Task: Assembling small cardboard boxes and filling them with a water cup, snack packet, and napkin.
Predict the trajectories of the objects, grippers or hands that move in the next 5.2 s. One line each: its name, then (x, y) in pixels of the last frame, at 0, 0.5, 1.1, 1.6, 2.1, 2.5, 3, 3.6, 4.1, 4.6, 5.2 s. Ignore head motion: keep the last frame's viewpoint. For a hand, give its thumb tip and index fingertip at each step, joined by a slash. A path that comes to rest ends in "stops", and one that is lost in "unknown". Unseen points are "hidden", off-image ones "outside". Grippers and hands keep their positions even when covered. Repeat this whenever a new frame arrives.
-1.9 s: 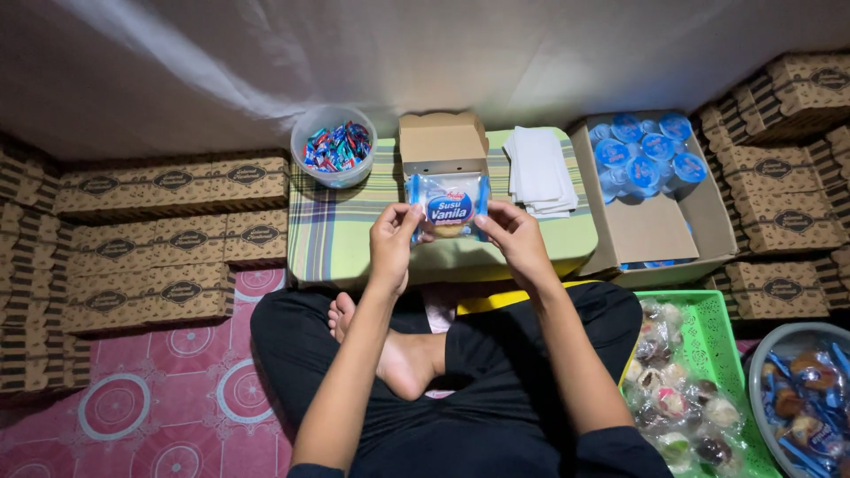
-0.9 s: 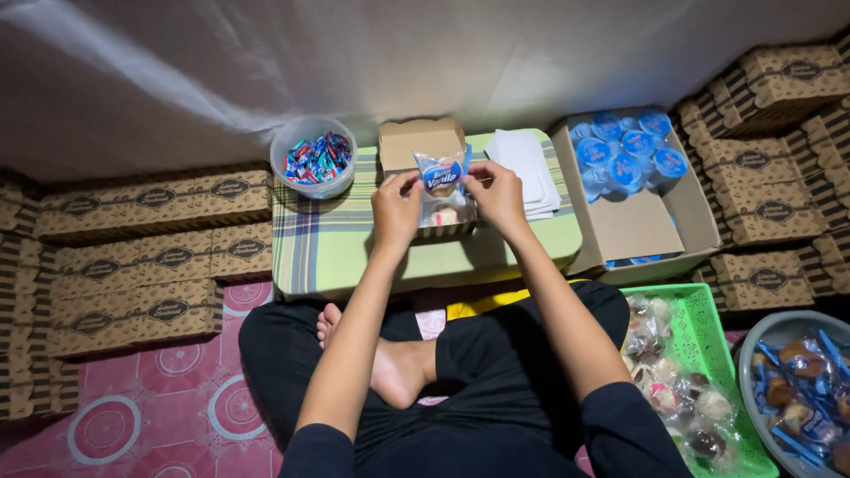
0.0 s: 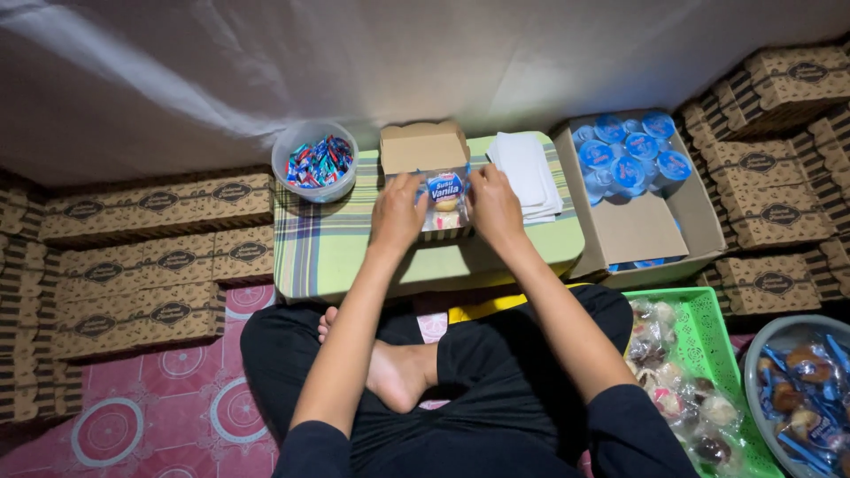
small printed cardboard box: (429, 204) (429, 204) (429, 204) (429, 204) (429, 204) (426, 194) (428, 199) (426, 205) (416, 207) (428, 228) (427, 221)
left hand: (424, 196)/(425, 179) (431, 212)/(435, 182) (431, 212)/(434, 183) (432, 210)/(435, 183) (386, 177)/(384, 170) (393, 179)/(380, 167) (391, 173)/(379, 160) (390, 173)/(376, 158) (387, 158)/(381, 139) (399, 217)/(398, 186) (400, 236)/(398, 207)
right hand: (470, 198)/(473, 185) (458, 206)/(452, 186) (458, 207)/(453, 187) (459, 206)/(453, 189) (484, 176)/(481, 172) (476, 172)/(477, 164) (474, 163)/(471, 156) (476, 164)/(479, 149) (483, 152)/(484, 136) (484, 206)/(487, 177) (483, 222)/(479, 199)

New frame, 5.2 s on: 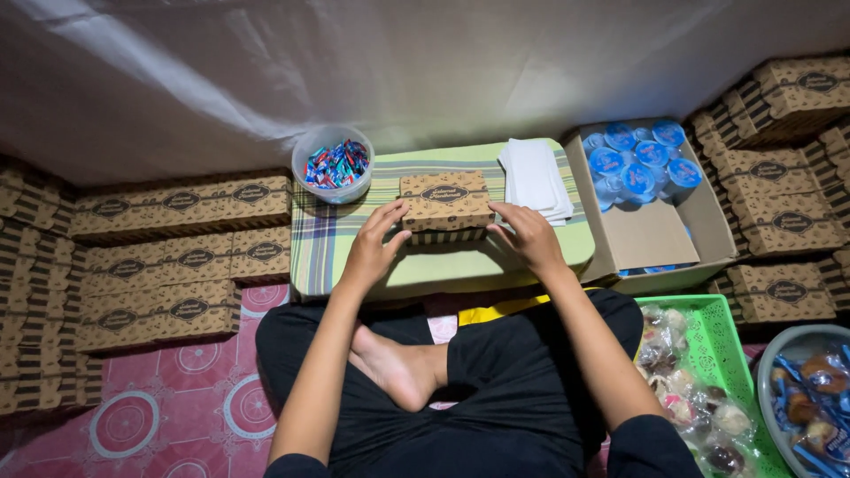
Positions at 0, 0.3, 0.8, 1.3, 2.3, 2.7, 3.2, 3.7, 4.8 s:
small printed cardboard box: (445, 204) (443, 204) (443, 204) (443, 205) (443, 206) (440, 206) (419, 223) (251, 275) (180, 302)
left hand: (410, 235)/(409, 207) (410, 237)/(410, 211) (410, 239)/(410, 215) (409, 241)/(409, 218) (414, 227)/(409, 224) (406, 229)/(400, 215) (410, 253)/(369, 276) (246, 309)/(237, 323) (209, 312)/(165, 316)
right hand: (492, 223)/(489, 200) (493, 224)/(487, 203) (491, 228)/(487, 210) (489, 230)/(486, 213) (481, 215)/(490, 211) (475, 211)/(483, 199) (461, 243)/(475, 226) (435, 235)/(437, 222) (450, 233)/(453, 229)

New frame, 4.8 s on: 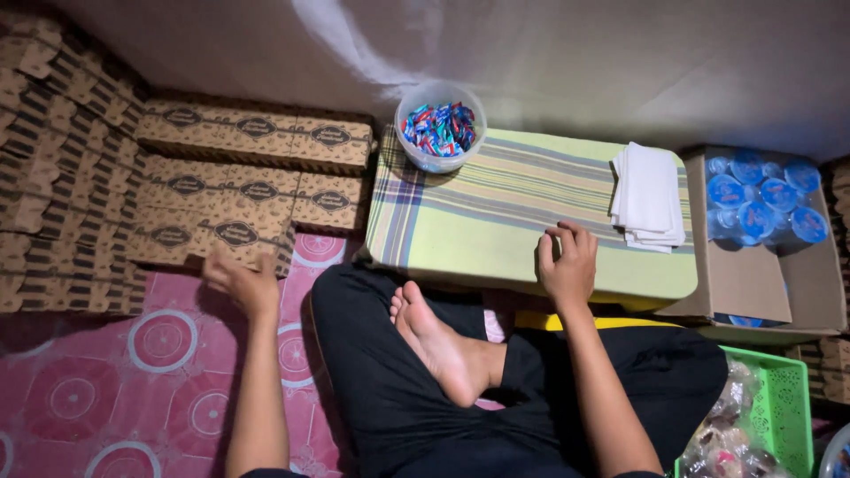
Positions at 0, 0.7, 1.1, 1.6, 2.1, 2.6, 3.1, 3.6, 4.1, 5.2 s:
small printed cardboard box: (239, 234) (193, 179) (185, 170) (179, 166) stops
left hand: (265, 251)/(221, 244) (223, 200)/(209, 188) (216, 194)/(200, 181) (211, 193)/(200, 179) (379, 225)/(374, 210) (518, 229)/(511, 206) (508, 228)/(503, 206) (515, 226)/(513, 203) stops
right hand: (545, 237)/(549, 233) (549, 234)/(548, 227) (549, 232)/(549, 227) (552, 232)/(552, 226) (551, 232)/(551, 229) (557, 228)/(558, 226) (551, 229)/(553, 226) outside outside outside

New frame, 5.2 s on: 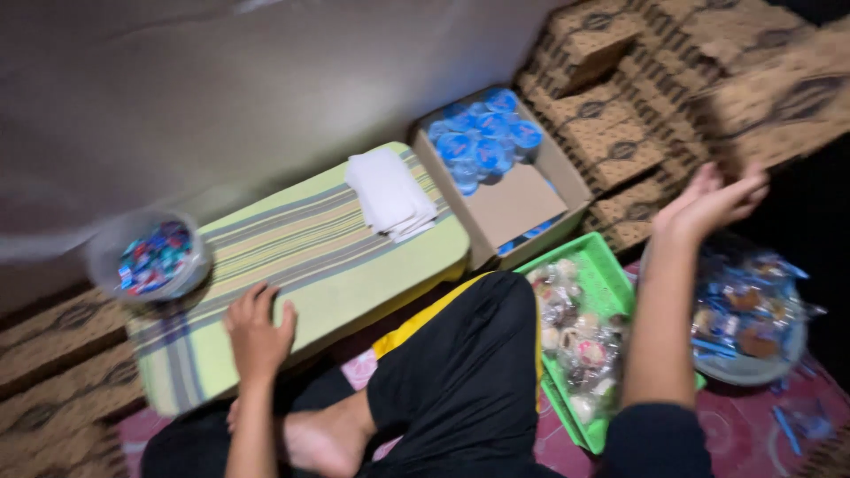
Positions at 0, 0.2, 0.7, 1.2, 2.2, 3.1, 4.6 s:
small printed cardboard box: (786, 106) (488, 160) (296, 300) (272, 312) (155, 347) (200, 312) (141, 363)
left hand: (288, 306)/(275, 291) (284, 311)/(275, 295) (236, 318)/(231, 305) (251, 314)/(247, 303) (217, 331)/(230, 309) (253, 319)/(249, 314) (243, 320)/(247, 313)
right hand: (765, 179)/(758, 163) (536, 210)/(524, 210) (313, 314)/(320, 319) (381, 306)/(406, 288) (341, 298)/(312, 274) (298, 216)/(317, 186) (393, 206)/(390, 206)

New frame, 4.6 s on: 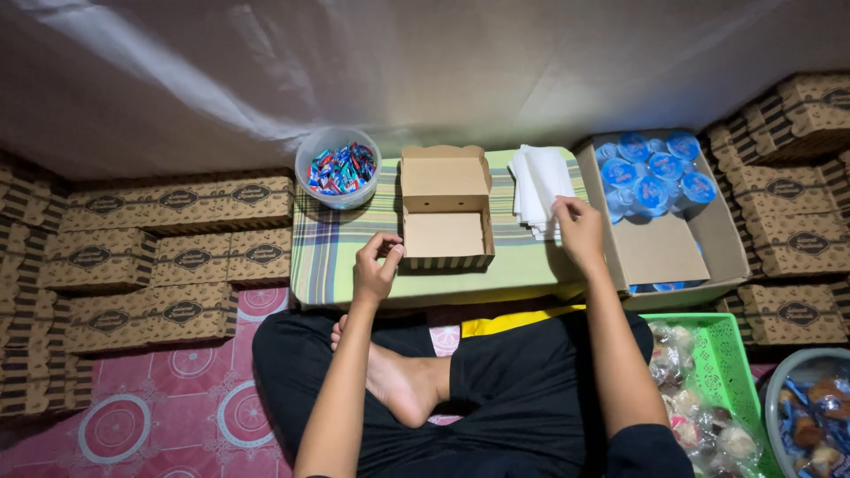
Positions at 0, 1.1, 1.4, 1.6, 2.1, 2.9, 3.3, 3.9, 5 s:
white paper napkin: (547, 186) (505, 241) (508, 256) (493, 263) (455, 259) (453, 268) (453, 262) (440, 226) (445, 232)
left hand: (400, 247)/(402, 243) (504, 254)/(499, 238) (502, 294)/(500, 249) (471, 279)/(483, 255) (463, 273)/(452, 285) (426, 268)/(419, 279) (419, 268)/(416, 272) (432, 253)/(436, 261) (459, 271)/(447, 251)
right hand: (558, 206)/(554, 205) (518, 262)/(522, 259) (530, 243)/(528, 247) (524, 237)/(512, 244) (455, 296)/(465, 267) (491, 262)/(489, 252) (482, 249)/(489, 233) (465, 206)/(456, 192) (458, 217)/(453, 211)

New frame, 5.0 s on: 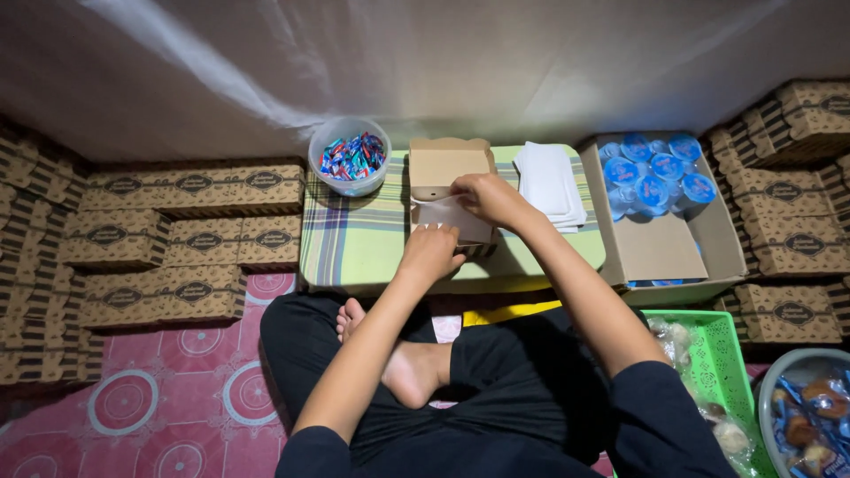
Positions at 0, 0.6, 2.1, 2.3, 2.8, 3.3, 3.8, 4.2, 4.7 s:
white paper napkin: (449, 216) (450, 222) (445, 220) (445, 220) (434, 218) (425, 222) (425, 222) (435, 221) (449, 220)
left hand: (461, 257)/(450, 237) (462, 258)/(454, 245) (463, 262)/(463, 243) (463, 258)/(462, 242) (461, 261)/(452, 255) (455, 265)/(447, 266) (451, 263)/(447, 266) (453, 259)/(450, 261) (418, 215)/(411, 199)
right hand: (462, 203)/(457, 197) (471, 208)/(464, 202) (473, 205)/(467, 200) (470, 203)/(467, 194) (454, 228)/(453, 228) (437, 227)/(430, 215) (441, 220)/(446, 208) (466, 217)/(470, 209) (500, 200)/(507, 187)

